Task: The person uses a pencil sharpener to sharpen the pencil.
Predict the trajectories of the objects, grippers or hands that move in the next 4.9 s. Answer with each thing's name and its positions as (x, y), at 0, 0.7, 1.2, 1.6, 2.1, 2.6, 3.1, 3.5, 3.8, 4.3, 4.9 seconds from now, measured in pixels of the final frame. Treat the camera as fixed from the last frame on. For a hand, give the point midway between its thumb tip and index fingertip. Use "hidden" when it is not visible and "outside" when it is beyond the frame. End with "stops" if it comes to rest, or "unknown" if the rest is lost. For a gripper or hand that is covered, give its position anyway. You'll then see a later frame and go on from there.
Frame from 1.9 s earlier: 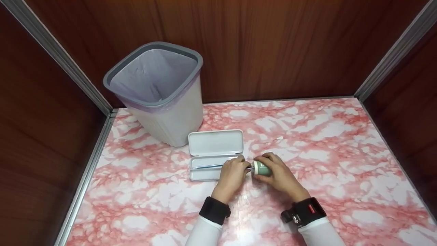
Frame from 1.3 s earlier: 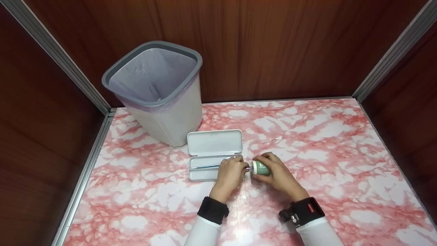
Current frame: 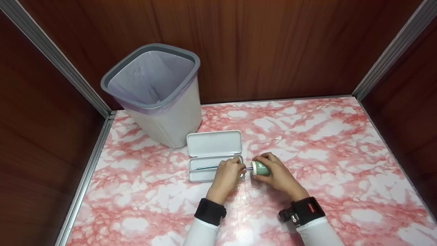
dark blue pencil: (244, 169) (242, 170) (243, 170) (241, 171) (234, 171) (204, 163) (214, 164) (215, 165) (214, 165) (210, 166) (210, 166)
left hand: (249, 168) (247, 170) (247, 170) (246, 170) (236, 170) (208, 161) (214, 161) (217, 159) (227, 159) (255, 170) (260, 170)
right hand: (256, 166) (256, 167) (256, 166) (256, 167) (257, 166) (255, 167) (256, 166) (255, 166) (258, 168) (263, 168) (265, 170)

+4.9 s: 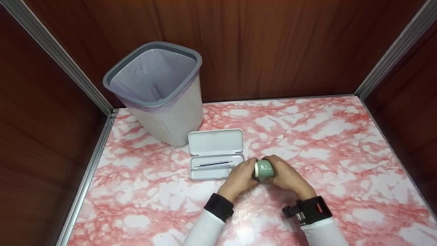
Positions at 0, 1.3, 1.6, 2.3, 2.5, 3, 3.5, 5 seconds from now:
clear plastic shavings drawer: hidden hidden (255, 170) (253, 168) (248, 165) (236, 150) (201, 104) (162, 69)
left hand: (261, 169) (260, 168) (258, 167) (252, 166) (248, 163) (237, 148) (203, 102) (174, 73)
right hand: (266, 169) (266, 169) (272, 167) stops

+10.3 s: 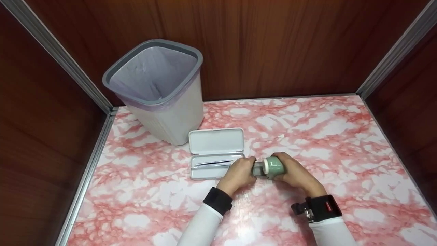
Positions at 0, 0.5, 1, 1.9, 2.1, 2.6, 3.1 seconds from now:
green pencil sharpener: (273, 167) (274, 166) (274, 167) (275, 166) (274, 164) (272, 150) (272, 150)
left hand: (257, 169) (263, 168) (266, 161) (273, 164) (271, 160) (268, 146) (267, 142)
right hand: (275, 165) (275, 166) (275, 165) (276, 164) (275, 162) (272, 149) (272, 146)

